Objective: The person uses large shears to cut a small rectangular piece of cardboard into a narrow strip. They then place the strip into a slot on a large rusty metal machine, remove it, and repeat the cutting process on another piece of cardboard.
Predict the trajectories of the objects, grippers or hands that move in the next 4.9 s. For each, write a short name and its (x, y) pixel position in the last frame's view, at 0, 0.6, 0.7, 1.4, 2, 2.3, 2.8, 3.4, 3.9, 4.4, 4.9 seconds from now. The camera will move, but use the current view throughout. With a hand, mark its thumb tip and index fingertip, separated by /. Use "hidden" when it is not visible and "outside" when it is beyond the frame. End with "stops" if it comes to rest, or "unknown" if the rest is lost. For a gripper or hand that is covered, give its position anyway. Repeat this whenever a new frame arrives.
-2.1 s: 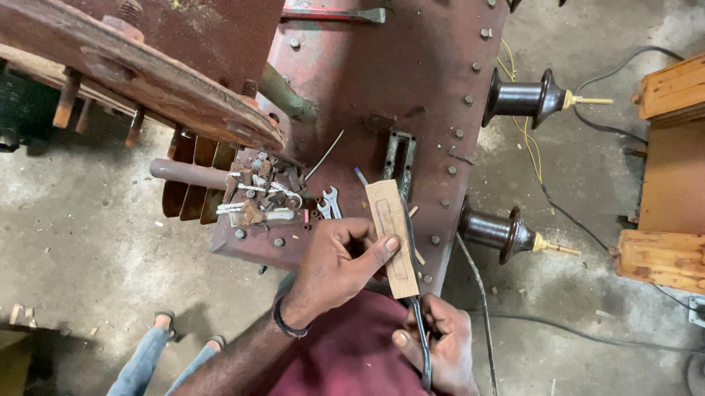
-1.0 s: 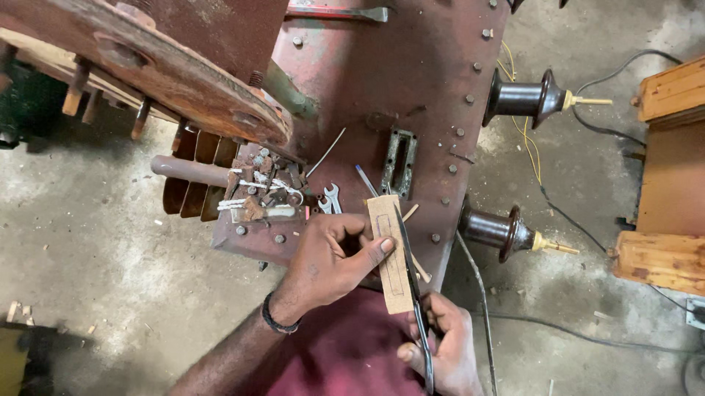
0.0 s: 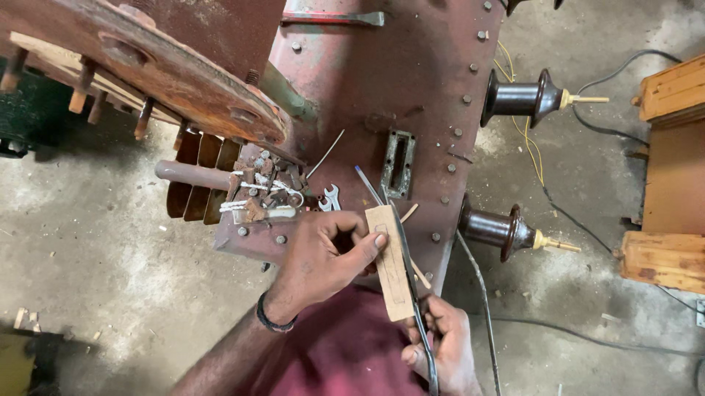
rectangular cardboard piece: (390, 263) (392, 271) (390, 270) (395, 266) (396, 263) (393, 261) (391, 262) (387, 265) (368, 249) (391, 238) (428, 283)
large metal shears: (412, 285) (413, 281) (411, 281) (413, 274) (412, 262) (409, 262) (405, 258) (401, 252) (425, 239) (452, 216) (493, 242)
left hand: (383, 235)/(367, 253) (382, 242)/(372, 258) (381, 242)/(372, 257) (387, 238)/(379, 255) (389, 236)/(380, 253) (387, 233)/(379, 248) (386, 236)/(376, 253) (383, 239)/(367, 257) (362, 224)/(349, 241) (359, 213)/(374, 221) (429, 340)/(429, 304)
right hand: (402, 351)/(414, 323) (396, 341)/(412, 326) (396, 343)/(414, 325) (399, 336)/(410, 318) (408, 337)/(408, 286) (399, 328)/(400, 289) (399, 329)/(400, 277) (403, 328)/(397, 278) (411, 297)/(417, 294) (409, 269)/(419, 260) (441, 271)/(454, 260)

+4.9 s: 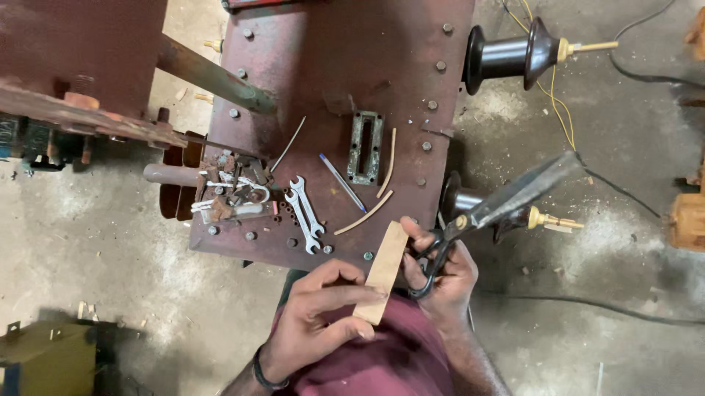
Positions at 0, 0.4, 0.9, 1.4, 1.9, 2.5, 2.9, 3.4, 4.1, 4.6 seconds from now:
rectangular cardboard piece: (382, 273) (351, 275) (326, 240) (319, 272) (330, 249) (317, 202) (325, 198) (325, 203) (327, 206) (330, 217)
large metal shears: (462, 223) (415, 243) (377, 248) (386, 255) (394, 232) (393, 266) (354, 269) (348, 264) (358, 270) (350, 281)
left hand: (372, 335)/(376, 296) (341, 328)/(342, 295) (319, 245)/(316, 256) (306, 278)/(317, 262) (320, 259)/(326, 250) (312, 208)/(320, 199) (319, 201)/(324, 194) (321, 207)/(320, 211) (326, 224)/(335, 231) (325, 236)/(336, 242)
right hand: (404, 258)/(419, 245) (370, 282)/(388, 263) (307, 287)/(342, 269) (319, 289)/(351, 277) (331, 280)/(354, 267) (364, 336)/(375, 307) (329, 355)/(360, 310) (328, 344)/(353, 309) (331, 339)/(356, 322) (329, 371)/(351, 314)

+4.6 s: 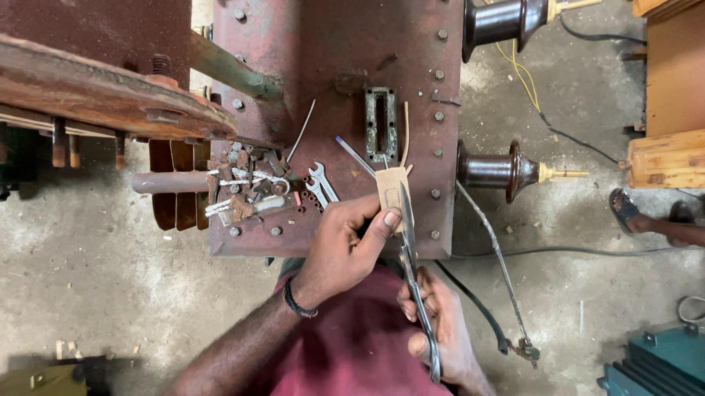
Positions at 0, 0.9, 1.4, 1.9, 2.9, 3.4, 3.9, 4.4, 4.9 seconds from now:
rectangular cardboard piece: (393, 195) (390, 205) (397, 210) (397, 210) (398, 212) (391, 197) (341, 142) (363, 154) (366, 173)
large metal shears: (408, 259) (408, 267) (414, 270) (413, 269) (410, 262) (406, 252) (413, 276) (402, 276) (400, 281)
left hand: (394, 213)/(399, 219) (394, 220)/(395, 237) (401, 228)/(400, 245) (403, 226)/(401, 241) (393, 219)/(397, 242) (397, 226)/(371, 203) (345, 173)/(338, 164) (353, 183)/(347, 168) (357, 202)/(351, 193)
right hand: (418, 346)/(406, 293) (413, 350)/(406, 312) (414, 357)/(415, 315) (416, 350)/(415, 319) (406, 337)/(422, 315) (427, 337)/(402, 288) (453, 352)/(419, 304) (439, 368)/(411, 288) (445, 375)/(398, 307)

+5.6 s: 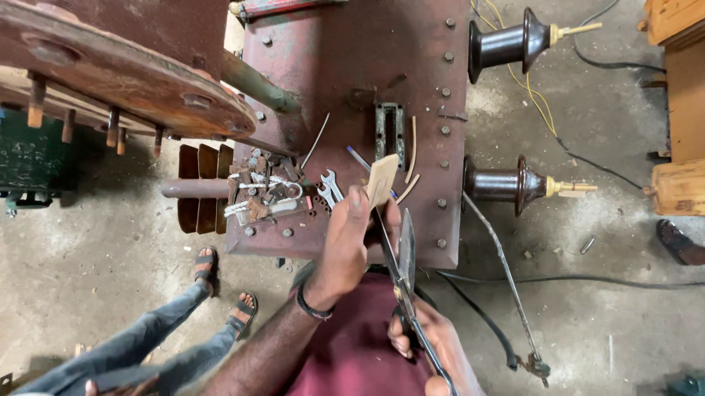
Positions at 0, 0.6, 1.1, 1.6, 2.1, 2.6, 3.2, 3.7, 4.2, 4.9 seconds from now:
rectangular cardboard piece: (381, 181) (382, 210) (392, 232) (400, 220) (397, 215) (397, 209) (403, 207) (398, 212) (383, 212) (395, 213)
large metal shears: (401, 289) (400, 289) (404, 283) (410, 274) (408, 268) (414, 265) (419, 267) (418, 269) (404, 270) (413, 271)
left hand: (352, 193)/(393, 219) (353, 223)/(396, 232) (365, 241)/(413, 263) (393, 234)/(379, 245) (393, 230)/(378, 246) (401, 221)/(382, 242) (405, 222)/(382, 243) (398, 228)/(391, 241) (377, 217)/(367, 234) (391, 219)/(382, 243)
right hand: (406, 335)/(396, 332) (444, 390)/(394, 301) (436, 377)/(400, 302) (430, 369)/(398, 299) (411, 365)/(407, 314) (402, 359)/(413, 314) (407, 349)/(418, 322) (421, 350)/(418, 324) (416, 357)/(412, 322) (409, 351)/(416, 321)

